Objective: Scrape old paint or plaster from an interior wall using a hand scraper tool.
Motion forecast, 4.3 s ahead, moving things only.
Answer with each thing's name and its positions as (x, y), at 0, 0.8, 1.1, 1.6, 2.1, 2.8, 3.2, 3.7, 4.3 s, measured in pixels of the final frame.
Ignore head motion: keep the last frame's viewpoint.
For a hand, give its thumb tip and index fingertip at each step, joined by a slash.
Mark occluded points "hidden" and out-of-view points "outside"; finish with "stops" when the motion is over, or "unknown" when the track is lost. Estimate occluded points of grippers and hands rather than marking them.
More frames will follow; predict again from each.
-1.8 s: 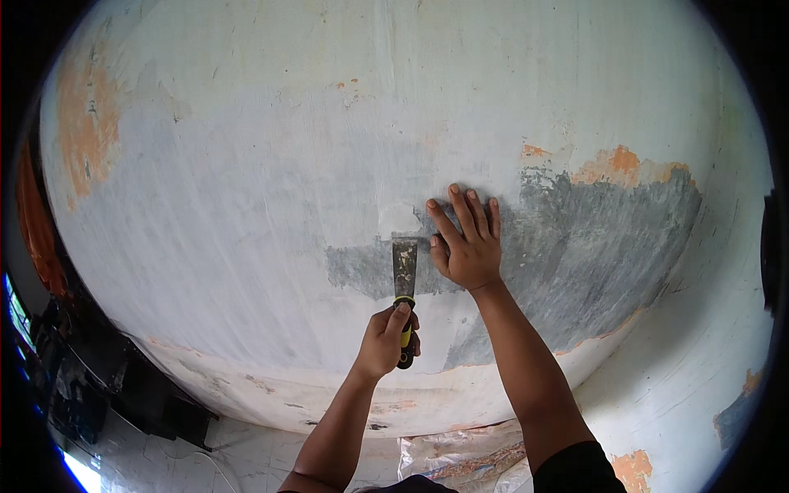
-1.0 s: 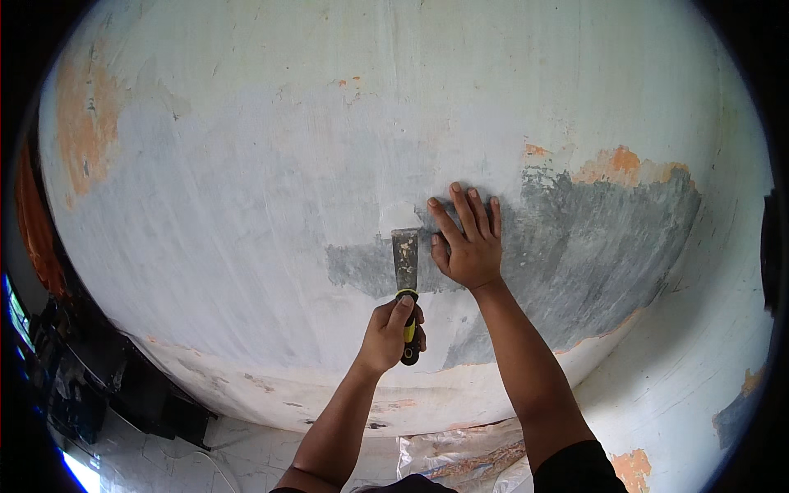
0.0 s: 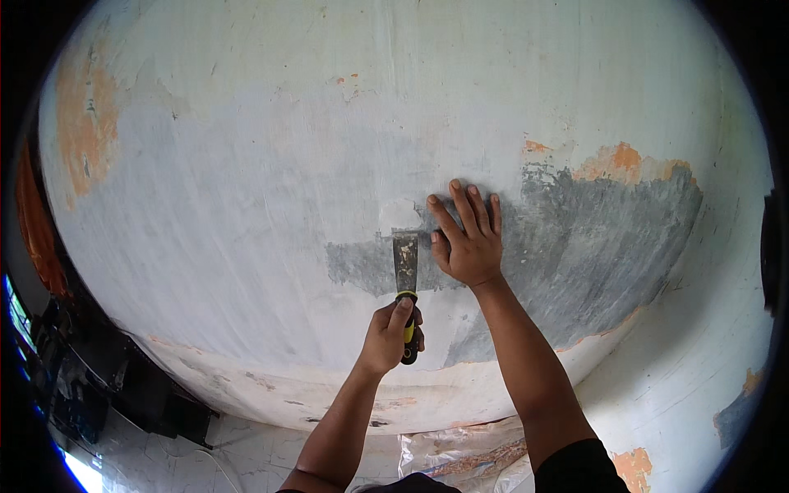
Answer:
left hand: (406, 296)/(416, 322) (408, 293)/(417, 320) (406, 292)/(416, 318) (405, 294)/(412, 313) (403, 290)/(410, 306) (369, 271)/(361, 234) stops

